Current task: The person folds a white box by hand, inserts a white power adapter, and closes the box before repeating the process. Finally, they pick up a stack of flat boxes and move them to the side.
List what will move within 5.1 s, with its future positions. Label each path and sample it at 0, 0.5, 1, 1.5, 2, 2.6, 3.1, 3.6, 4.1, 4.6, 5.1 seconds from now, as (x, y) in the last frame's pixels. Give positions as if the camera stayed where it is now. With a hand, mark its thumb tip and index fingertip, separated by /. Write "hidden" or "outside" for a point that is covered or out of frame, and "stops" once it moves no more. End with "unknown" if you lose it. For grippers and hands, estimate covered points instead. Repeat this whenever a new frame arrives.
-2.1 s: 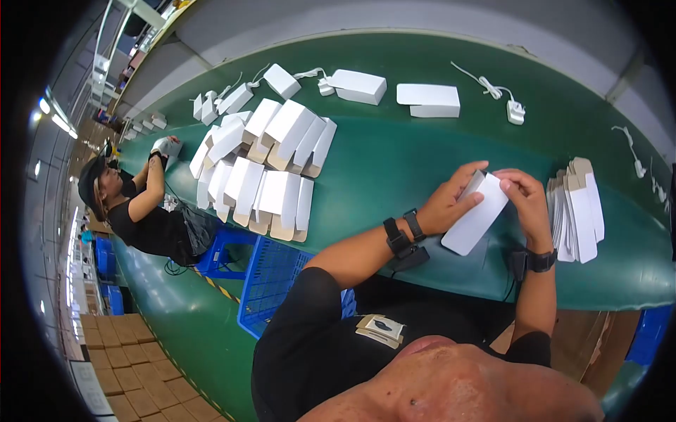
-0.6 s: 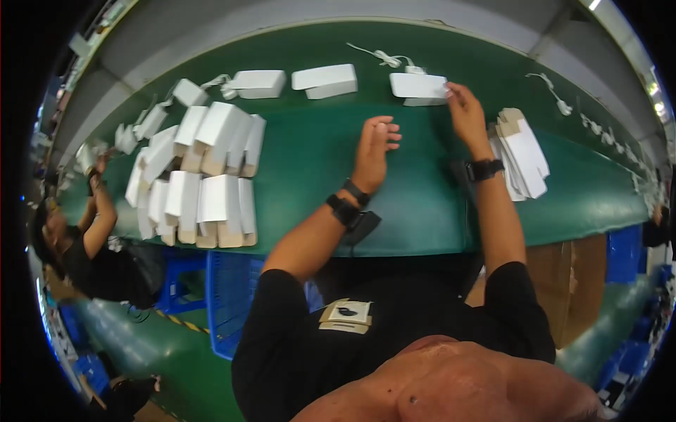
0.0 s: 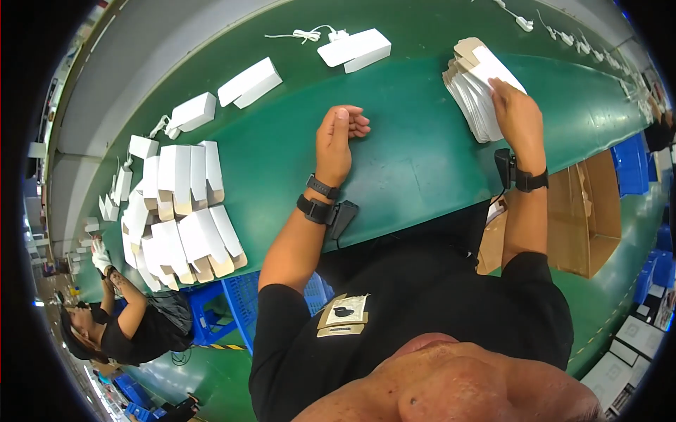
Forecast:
white cardboard box: (490, 70) (309, 104) (365, 201) (343, 232) (350, 249) (326, 149) (335, 127) (338, 118) (282, 179) (198, 198) (198, 198)
left hand: (344, 111)/(362, 112) (328, 130)/(329, 97) (381, 207)/(377, 151) (353, 183)/(331, 139) (373, 182)/(361, 153) (360, 132)/(334, 103) (363, 128)/(343, 99) (362, 125)/(355, 103) (318, 132)/(317, 121) (324, 147)/(339, 143) (320, 149)/(340, 149)
right hand: (500, 92)/(500, 78) (345, 149)/(334, 130) (401, 166)/(405, 158) (395, 157)/(386, 123) (401, 154)/(394, 152) (370, 108)/(359, 105) (374, 108)/(363, 104) (377, 110)/(365, 105) (372, 106)/(364, 99) (320, 119)/(316, 107) (403, 130)/(398, 107)

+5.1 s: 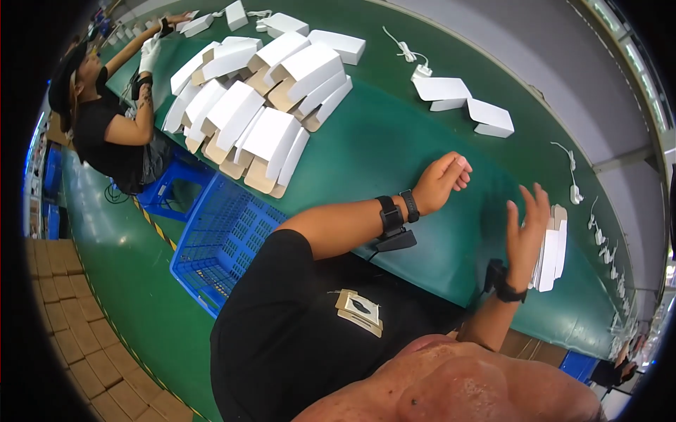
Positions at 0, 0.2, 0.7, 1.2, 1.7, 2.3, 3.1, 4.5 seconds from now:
white cardboard box: (553, 248) (553, 248) (554, 237) (550, 233) (558, 227) (472, 300) (399, 317) (376, 255)
blue plastic basket: (225, 243) (225, 243) (225, 243) (225, 243) (225, 243) (225, 243) (225, 243) (243, 256)
left hand: (461, 159)/(468, 173) (463, 157)/(467, 175) (470, 173)/(464, 195) (470, 174)/(463, 196) (477, 167)/(472, 181) (462, 351)/(463, 280) (369, 341)/(408, 326) (313, 252)/(317, 241)
right hand: (516, 205)/(527, 189) (539, 223)/(553, 208) (537, 238)/(553, 222) (537, 243)/(559, 235) (575, 236)/(579, 233) (454, 345)/(478, 303) (405, 314)/(414, 280) (389, 222)/(388, 206)

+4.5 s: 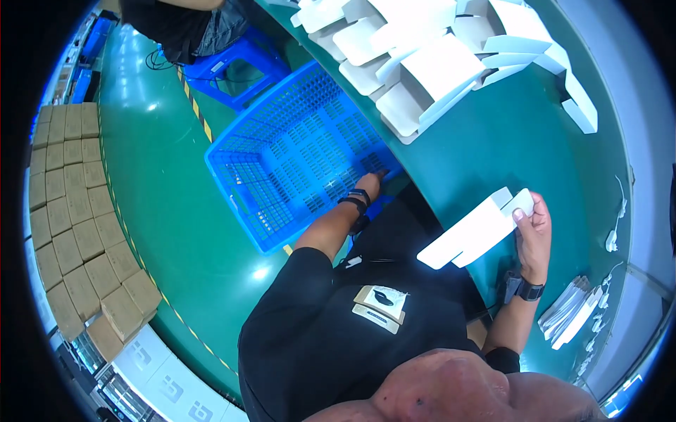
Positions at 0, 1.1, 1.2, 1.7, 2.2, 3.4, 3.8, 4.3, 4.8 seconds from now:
white cardboard box: (475, 229) (513, 284) (536, 282) (554, 231) (541, 245) (487, 257) (333, 164) (388, 169) (388, 169)
blue plastic basket: (299, 156) (468, 206) stops
white cardboard box: (578, 316) (578, 316) (578, 316) (578, 316) (578, 316) (578, 316) (578, 316) (592, 308) (584, 294)
left hand: (378, 182)/(387, 172) (540, 368)/(562, 323) (565, 355)/(575, 319) (598, 296)/(601, 251) (585, 284)/(607, 249) (539, 266)/(554, 246) (332, 152)/(333, 134) unknown
right hand: (519, 210)/(521, 192) (569, 328)/(584, 317) (582, 321)/(593, 312) (601, 289)/(611, 277) (600, 292)/(610, 265) (554, 283)/(556, 267) (589, 313)/(602, 313) (591, 321)/(593, 318) (608, 342)/(612, 340)

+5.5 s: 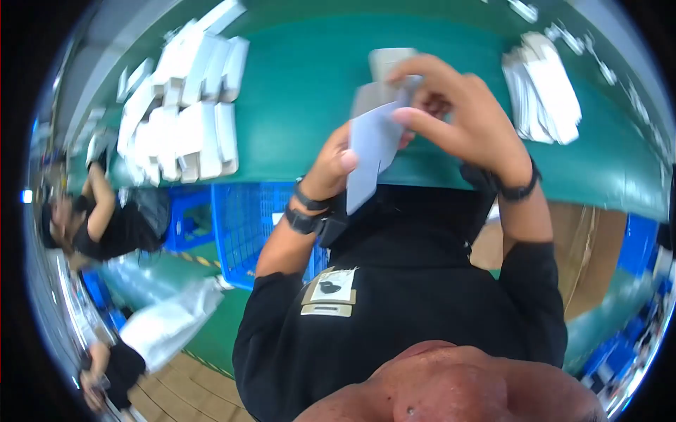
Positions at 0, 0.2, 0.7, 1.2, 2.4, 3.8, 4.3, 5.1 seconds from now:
white cardboard box: (375, 142) (388, 129) (402, 155) (402, 155) (382, 162) hidden hidden hidden
white cardboard box: (552, 87) (552, 87) (552, 87) (552, 87) (552, 87) (570, 67) (557, 76) (601, 74)
left hand: (353, 148)/(395, 109) (368, 138)/(400, 101) (384, 138)/(377, 94) (397, 151)/(373, 89) (352, 135)/(350, 110) unknown
right hand: (405, 120)/(398, 82) (420, 127)/(414, 96) (418, 123)/(412, 103) (418, 116)/(413, 109) (396, 123)/(391, 109) (564, 90)/(564, 82) (558, 109)/(561, 100) (548, 108)/(564, 81)

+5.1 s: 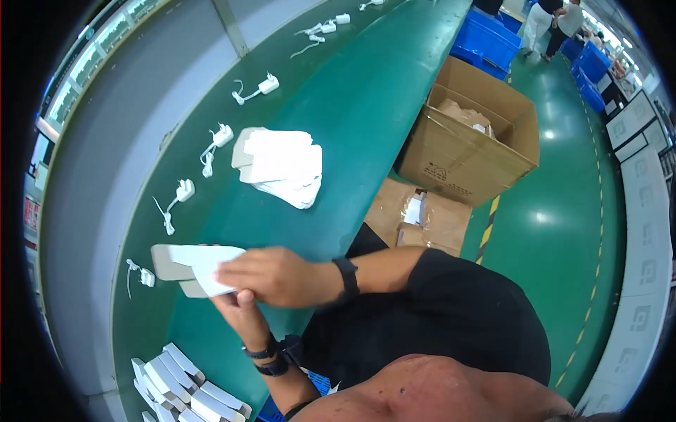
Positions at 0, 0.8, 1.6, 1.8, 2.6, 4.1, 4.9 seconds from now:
white cardboard box: (203, 269) (244, 280) (246, 279) (253, 280) (258, 271) (295, 375) hidden
left hand: (240, 299)/(209, 257) (239, 298)/(227, 257) (219, 274)/(205, 264) (230, 270)/(209, 260) (240, 260)/(217, 246) (286, 388)/(282, 383) (286, 295)/(285, 282)
right hand: (247, 286)/(225, 272) (244, 269)/(232, 252) (223, 259)/(219, 255) (230, 257)/(226, 256) (233, 243)/(229, 244) (261, 181)/(254, 151) (294, 161)/(300, 161)

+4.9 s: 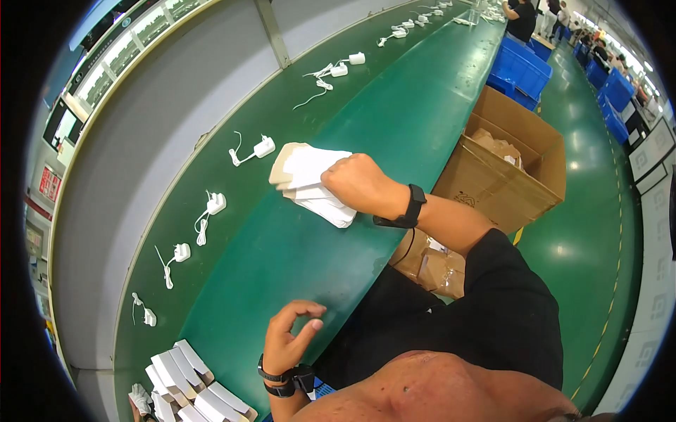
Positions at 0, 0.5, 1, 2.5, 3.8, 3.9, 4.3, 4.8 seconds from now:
white cardboard box: (307, 167) (252, 276) (287, 288) (294, 354) hidden hidden hidden hidden
white cardboard box: hidden (328, 184) (328, 184) (328, 184) (267, 267) (284, 277) (308, 299) (318, 306)
left hand: (320, 323)/(320, 310) (272, 306)/(251, 260) (278, 305)/(258, 268) (282, 336)/(277, 322) (248, 305)/(239, 270) (248, 307)/(250, 274) (253, 305)/(261, 275) (266, 295)/(265, 283)
right hand: (335, 183)/(342, 182) (299, 311)/(285, 295) (302, 282)/(291, 266) (294, 327)/(282, 323) (257, 304)/(243, 289) (264, 294)/(250, 279) (286, 286)/(277, 275) (277, 276)/(268, 272)

